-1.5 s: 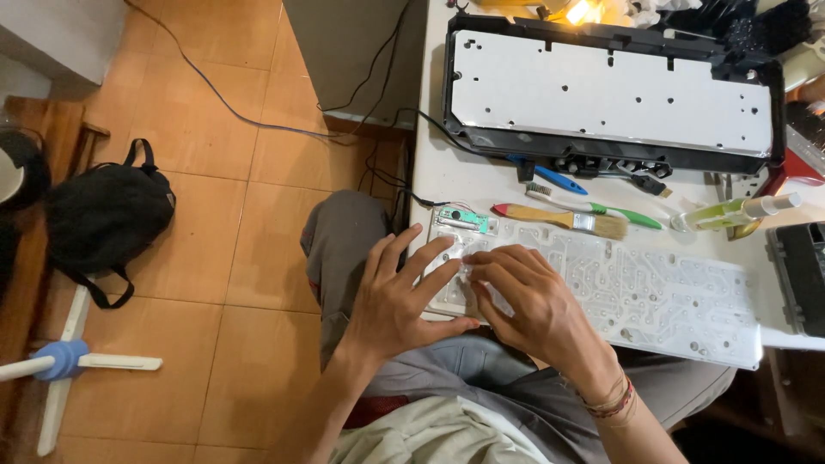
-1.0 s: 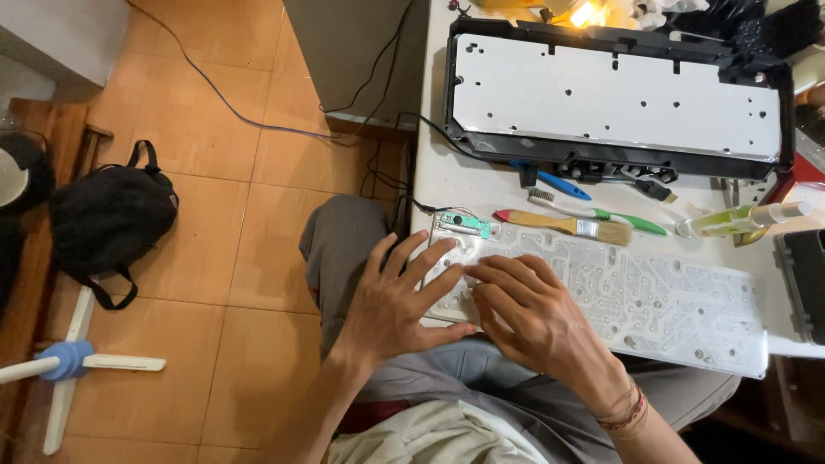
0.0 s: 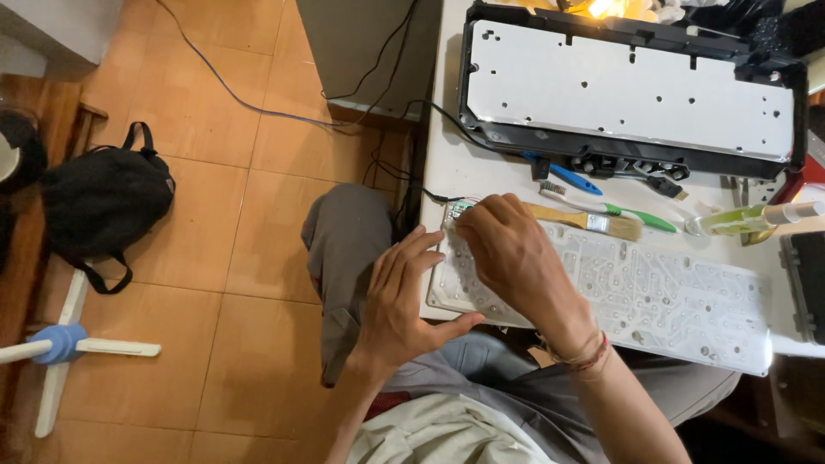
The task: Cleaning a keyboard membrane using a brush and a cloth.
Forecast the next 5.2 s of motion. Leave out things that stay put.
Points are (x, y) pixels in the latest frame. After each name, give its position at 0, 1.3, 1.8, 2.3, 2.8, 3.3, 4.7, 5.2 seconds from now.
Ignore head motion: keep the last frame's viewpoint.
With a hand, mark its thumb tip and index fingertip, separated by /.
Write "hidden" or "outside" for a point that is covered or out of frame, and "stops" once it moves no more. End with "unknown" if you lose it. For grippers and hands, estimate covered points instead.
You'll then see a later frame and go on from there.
left hand: (486, 313)/(447, 253) (465, 323)/(443, 243) (490, 325)/(446, 243) (482, 326)/(429, 227) (481, 327)/(428, 222) (471, 320)/(429, 225) (478, 328)/(436, 230) (471, 324)/(433, 234)
right hand: (464, 229)/(462, 234) (468, 318)/(451, 323) (458, 249)/(459, 254) (450, 243)/(448, 249) (463, 228)/(461, 234) (453, 302)/(443, 317) (464, 243)/(457, 248) (453, 298)/(448, 307)

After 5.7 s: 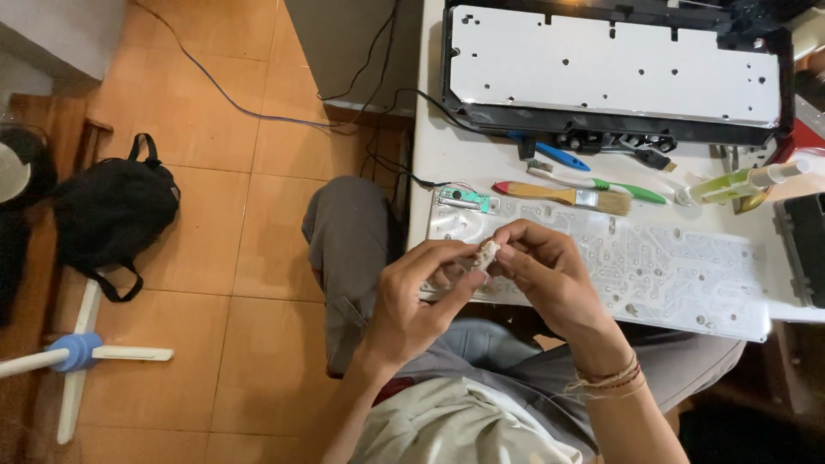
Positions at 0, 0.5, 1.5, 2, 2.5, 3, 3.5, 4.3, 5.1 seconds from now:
small white cloth wad: (485, 255) (484, 262) (474, 276) hidden hidden hidden hidden hidden hidden
left hand: (482, 276)/(476, 251) (484, 263)/(480, 255) (484, 299)/(437, 207) (478, 303)/(434, 204) (478, 303)/(429, 206) (476, 305)/(420, 203) (472, 302)/(420, 199) (527, 309)/(485, 210) (532, 304)/(495, 208)
right hand: (497, 247)/(485, 246) (501, 254)/(492, 252) (484, 270)/(480, 275) (453, 249)/(449, 250) (437, 227)/(444, 219) (450, 220)/(441, 220) (454, 274)/(441, 283) (529, 220)/(512, 217) (535, 242)/(514, 235)

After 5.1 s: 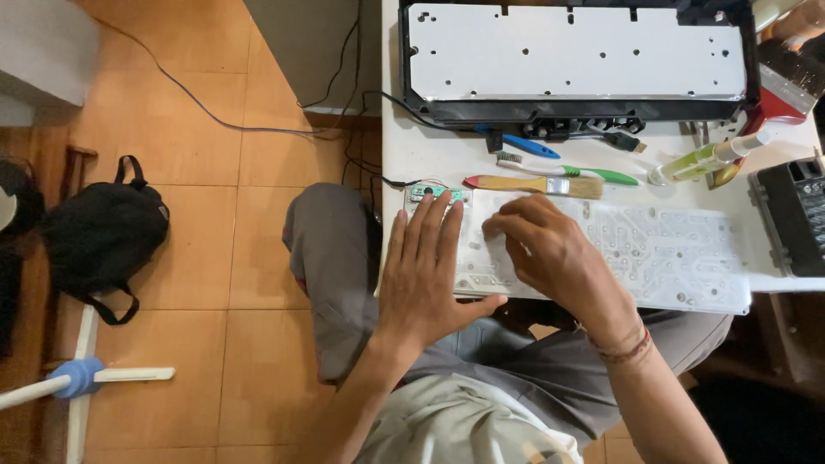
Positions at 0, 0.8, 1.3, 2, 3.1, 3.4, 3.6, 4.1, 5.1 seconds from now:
left hand: (507, 297)/(460, 205) (495, 307)/(446, 196) (513, 303)/(478, 200) (544, 301)/(501, 199) (516, 248)/(512, 247) (523, 232)/(511, 238) (513, 227)/(508, 231) (538, 279)/(517, 220) (539, 257)/(511, 220)
right hand: (504, 235)/(482, 230) (473, 238)/(463, 234) (525, 221)/(521, 214) (519, 200)/(511, 197) (563, 254)/(551, 254) (559, 253)/(547, 253) (566, 251)/(554, 253) (562, 245)/(549, 236) (560, 258)/(543, 238)

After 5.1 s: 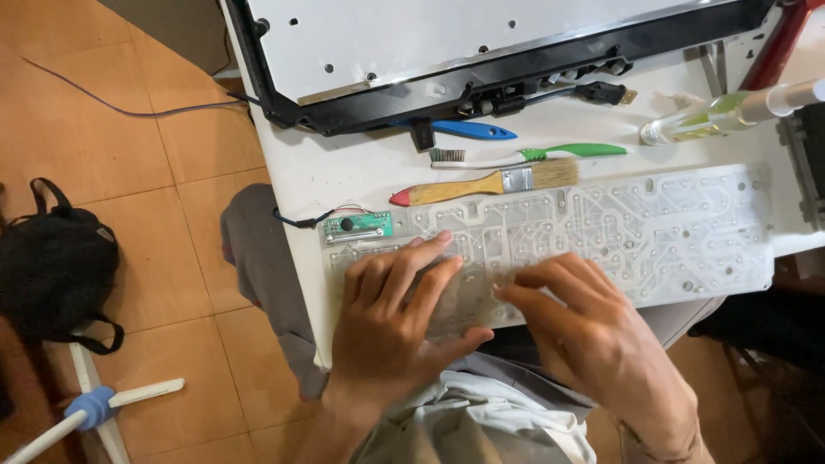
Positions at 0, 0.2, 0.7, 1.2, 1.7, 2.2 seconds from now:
small white cloth wad: (496, 290) (489, 214) (523, 273) (522, 293) (506, 327) (538, 313)
left hand: (493, 329)/(454, 265) (492, 339)/(454, 269) (483, 337)/(447, 264) (487, 336)/(454, 264) (489, 342)/(451, 274) (475, 293)/(484, 258)
right hand: (525, 304)/(499, 285) (511, 233)/(497, 218) (548, 281)/(530, 267) (534, 300)/(521, 292) (530, 334)/(513, 323) (555, 314)/(542, 311)

